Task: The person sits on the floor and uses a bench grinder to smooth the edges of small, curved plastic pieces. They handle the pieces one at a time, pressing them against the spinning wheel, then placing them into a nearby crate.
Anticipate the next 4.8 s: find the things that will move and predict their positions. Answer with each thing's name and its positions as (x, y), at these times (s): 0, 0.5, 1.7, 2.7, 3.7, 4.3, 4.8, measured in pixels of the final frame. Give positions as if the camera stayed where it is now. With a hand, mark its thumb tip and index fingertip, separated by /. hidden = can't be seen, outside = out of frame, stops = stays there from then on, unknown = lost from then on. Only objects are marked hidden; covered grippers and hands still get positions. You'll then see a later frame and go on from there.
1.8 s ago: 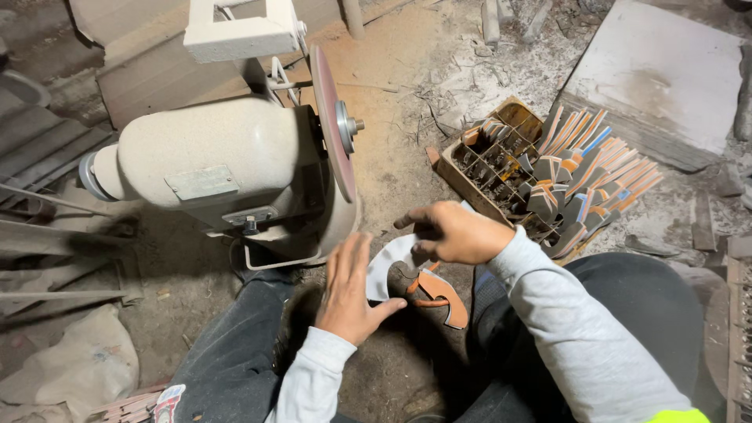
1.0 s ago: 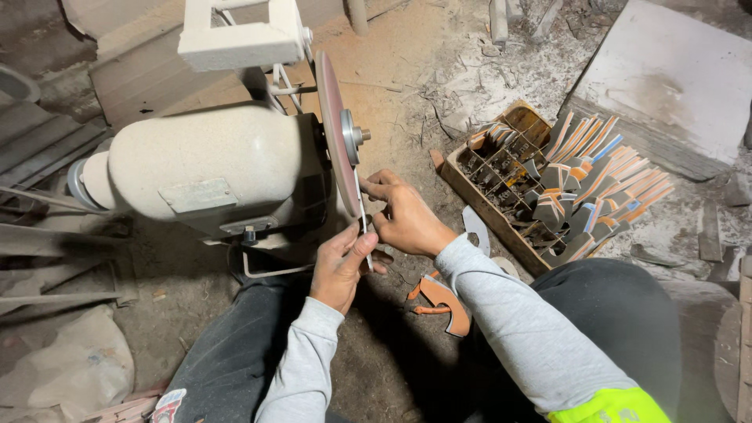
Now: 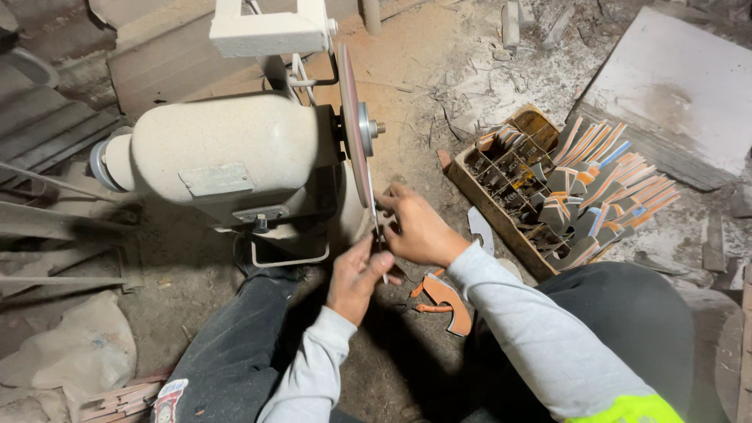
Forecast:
pale gray curved plastic piece: (375, 221) (379, 213) (386, 228) (399, 215) (378, 224) (389, 227) (373, 188)
left hand: (389, 260)/(389, 230) (396, 255)/(390, 223) (405, 266)/(388, 229) (406, 266)/(395, 237) (394, 275)/(390, 254) (377, 273)/(361, 238) (383, 215)/(391, 213)
right hand: (391, 230)/(375, 202) (400, 225)/(383, 196) (405, 232)/(384, 210) (400, 228)/(408, 207) (409, 241)/(382, 208) (425, 228)/(402, 198) (396, 186)/(374, 151)

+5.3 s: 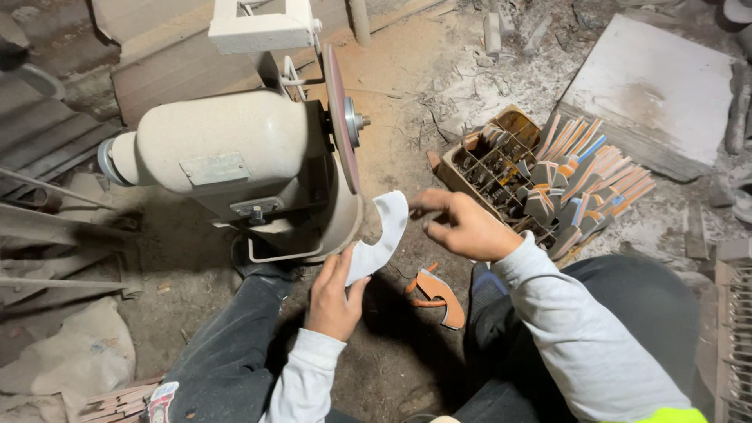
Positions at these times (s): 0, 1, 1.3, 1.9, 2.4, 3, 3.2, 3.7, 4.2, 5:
pale gray curved plastic piece: (387, 239) (431, 279) hidden hidden hidden hidden hidden hidden hidden hidden
small stack of orange and gray curved pieces: (443, 295) (429, 284) (403, 276) (364, 282) (377, 278) (562, 123) (548, 178) (533, 195) (585, 216) hidden
left hand: (365, 281)/(351, 244) (379, 290)/(368, 267) (380, 272)/(356, 258) (332, 263)/(347, 253) (363, 265)/(367, 252) (402, 282)/(400, 269) (411, 296)/(408, 283) (410, 314)/(402, 297) (400, 330)/(395, 305) (410, 327)/(399, 307)
right hand: (431, 229)/(403, 204) (440, 298)/(451, 279) (407, 293)/(414, 280) (383, 296)/(388, 278) (394, 304)/(395, 275) (568, 128)/(572, 114) (553, 191)/(556, 178) (545, 219)/(544, 201) (581, 222)/(591, 217) (528, 176)/(545, 160)

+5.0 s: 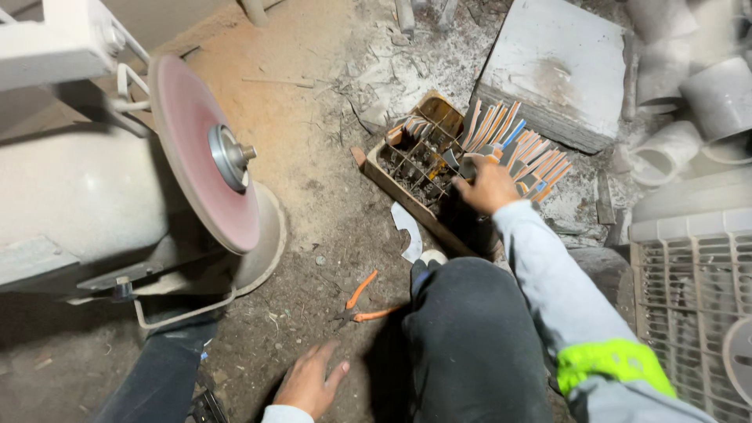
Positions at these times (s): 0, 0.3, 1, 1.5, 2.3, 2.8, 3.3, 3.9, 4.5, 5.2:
thick stack of gray, white and orange curved pieces: hidden hidden hidden hidden (395, 125) (409, 58) (300, 365) (247, 387) (260, 354) (298, 291)
left hand: (345, 365)/(332, 340) (342, 371)/(329, 348) (343, 366)/(327, 347) (343, 367)/(326, 348) (342, 370)/(325, 347) (351, 331)/(326, 294) (347, 335)/(337, 329) (246, 323)/(263, 298) (258, 302)/(232, 291) (298, 340)/(270, 318)
right hand: (455, 181)/(471, 161) (442, 150)/(424, 108) (421, 146)/(393, 125) (414, 161)/(379, 122) (402, 137)/(408, 117) (405, 85)/(430, 60) (302, 352)/(325, 296) (305, 390)/(309, 341) (297, 377)/(300, 343) (316, 302)/(323, 287)

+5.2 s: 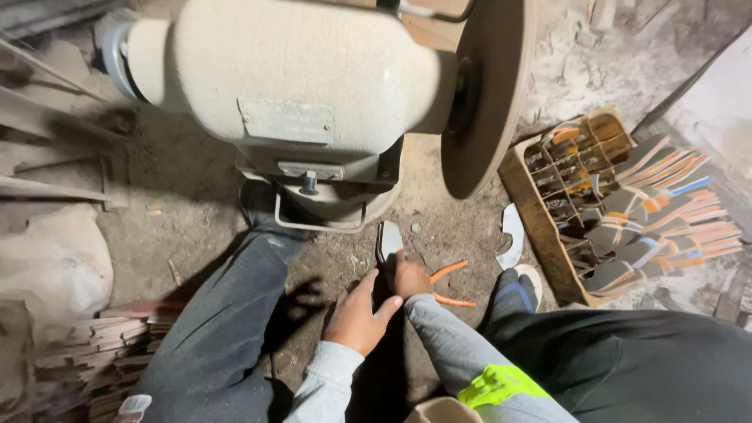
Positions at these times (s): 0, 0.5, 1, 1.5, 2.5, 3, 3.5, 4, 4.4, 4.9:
thick stack of gray, white and orange curved pieces: (387, 253) (455, 325) stops
gray and white curved plastic piece: (390, 241) (440, 224) (445, 213) (442, 210) (438, 198) (457, 244) (436, 188) (455, 250) (438, 191) (437, 233)
left hand: (399, 300)/(372, 268) (431, 302)/(401, 251) (436, 273)/(431, 256) (444, 279)/(443, 254) (437, 261)/(435, 236) (430, 302)/(430, 258) (436, 237)/(433, 211) (427, 309)/(430, 270) (438, 238)/(438, 220) (429, 296)/(430, 270)
right hand: (389, 269)/(400, 258) (426, 259)/(437, 251) (466, 236)/(460, 191) (469, 242)/(452, 190) (450, 227)/(440, 181) (484, 273)/(461, 231) (452, 208)/(448, 152) (475, 285)/(449, 255) (452, 213)/(448, 159) (456, 274)/(451, 214)

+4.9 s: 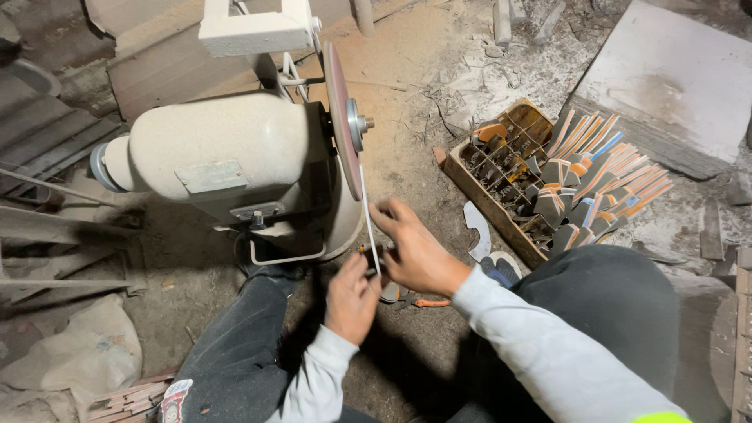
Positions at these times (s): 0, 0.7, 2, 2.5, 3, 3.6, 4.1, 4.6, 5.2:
gray and white curved plastic piece: (370, 226) (369, 191) (378, 212) (370, 210) (370, 220) (373, 232) (361, 220) (362, 241) (377, 231)
left hand: (380, 278)/(381, 258) (374, 224)/(374, 209) (390, 254)/(390, 232) (376, 240)/(386, 231) (388, 262)/(381, 236) (385, 277)/(376, 244) (384, 257)/(378, 234) (381, 277)/(353, 241) (362, 267)/(328, 229)
right hand: (388, 252)/(370, 207) (385, 203)/(368, 163) (389, 215)/(380, 192) (380, 213)/(363, 174) (395, 232)/(378, 202) (407, 244)/(391, 211) (392, 229)/(373, 200) (403, 241)/(387, 221) (405, 239)/(404, 226)

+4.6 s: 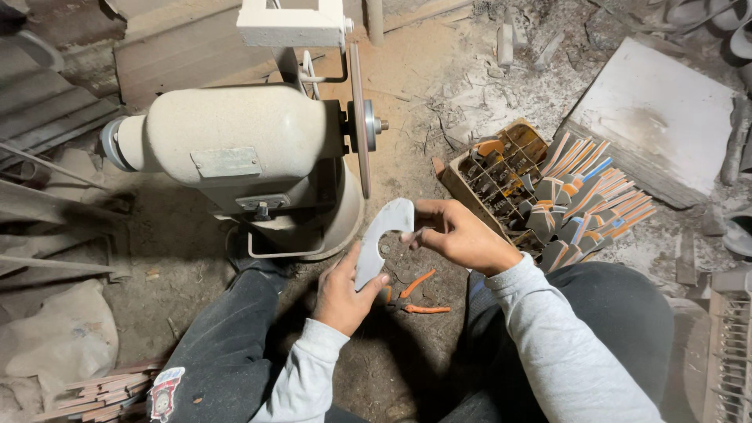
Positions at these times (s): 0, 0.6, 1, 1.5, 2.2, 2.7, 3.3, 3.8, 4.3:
gray and white curved plastic piece: (376, 235) (389, 228) (387, 203) (373, 205) (394, 231) (411, 306) (421, 318) (429, 329) (429, 329)
gray curved plastic piece: hidden hidden hidden hidden hidden hidden (368, 254) (389, 277) (380, 199)
left hand: (382, 276)/(356, 239) (364, 265)/(333, 224) (391, 253)/(395, 238) (382, 263)/(385, 242) (387, 283)/(371, 243) (357, 280)/(342, 254) (357, 281)/(341, 253) (381, 308)/(389, 290) (392, 233)/(396, 221)
right hand: (410, 240)/(394, 220) (408, 239)/(407, 227) (401, 214)/(390, 190) (399, 230)/(376, 196) (400, 242)/(393, 218) (426, 314)/(421, 305) (379, 292)/(378, 276) (427, 248)/(411, 238) (396, 194)/(383, 164)

